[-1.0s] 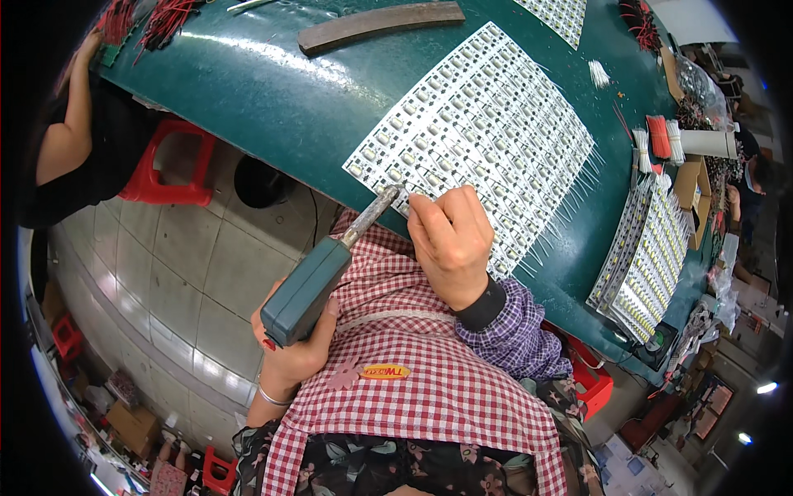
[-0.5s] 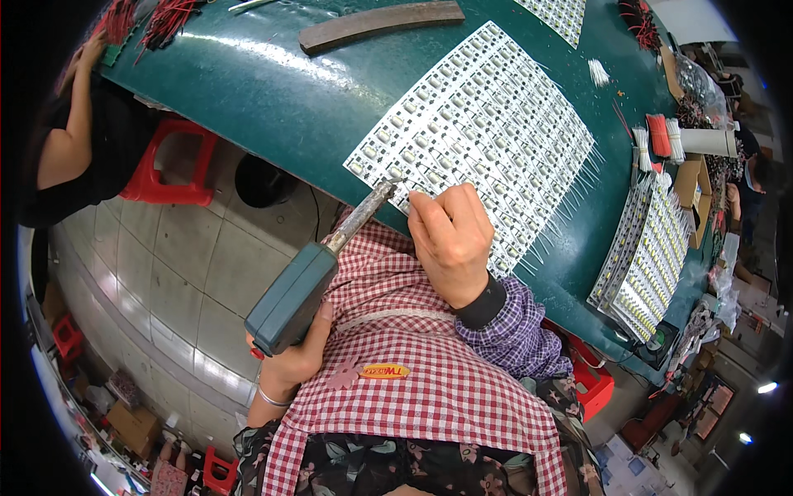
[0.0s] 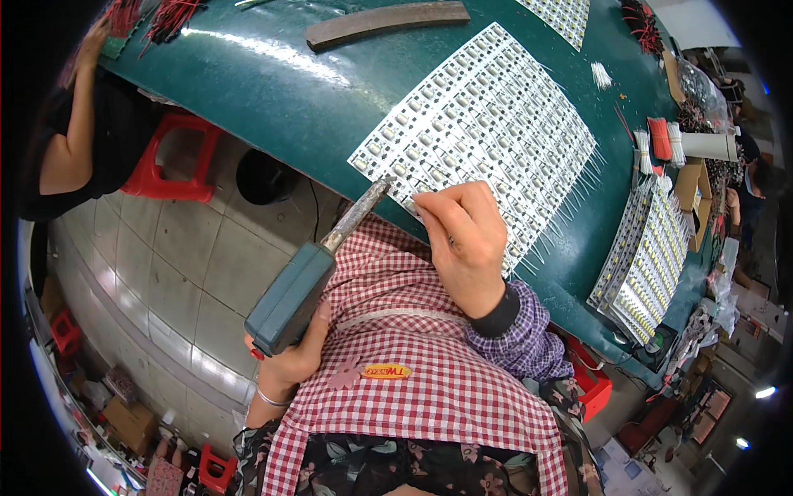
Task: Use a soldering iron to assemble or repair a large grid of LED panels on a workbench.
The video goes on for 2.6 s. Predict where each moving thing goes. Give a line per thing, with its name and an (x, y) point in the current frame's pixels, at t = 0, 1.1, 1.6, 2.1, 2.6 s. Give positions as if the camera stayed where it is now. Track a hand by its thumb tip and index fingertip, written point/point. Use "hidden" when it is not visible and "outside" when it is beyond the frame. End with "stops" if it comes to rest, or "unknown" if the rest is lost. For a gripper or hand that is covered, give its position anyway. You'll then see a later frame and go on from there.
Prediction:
teal soldering gun: (302, 285) (293, 292) (288, 267) (296, 262) (327, 265)
small bunch of short white wires: (601, 76) (601, 76) (601, 76) (588, 71) (580, 75)
left hand: (324, 309)/(314, 295) (321, 316)/(312, 299) (317, 296)/(294, 263) (327, 288)/(314, 271) (343, 290)/(330, 276)
right hand: (424, 209)/(427, 199) (417, 204)/(418, 198) (585, 102)/(584, 99) (588, 78)/(592, 81) (586, 85)/(586, 83)

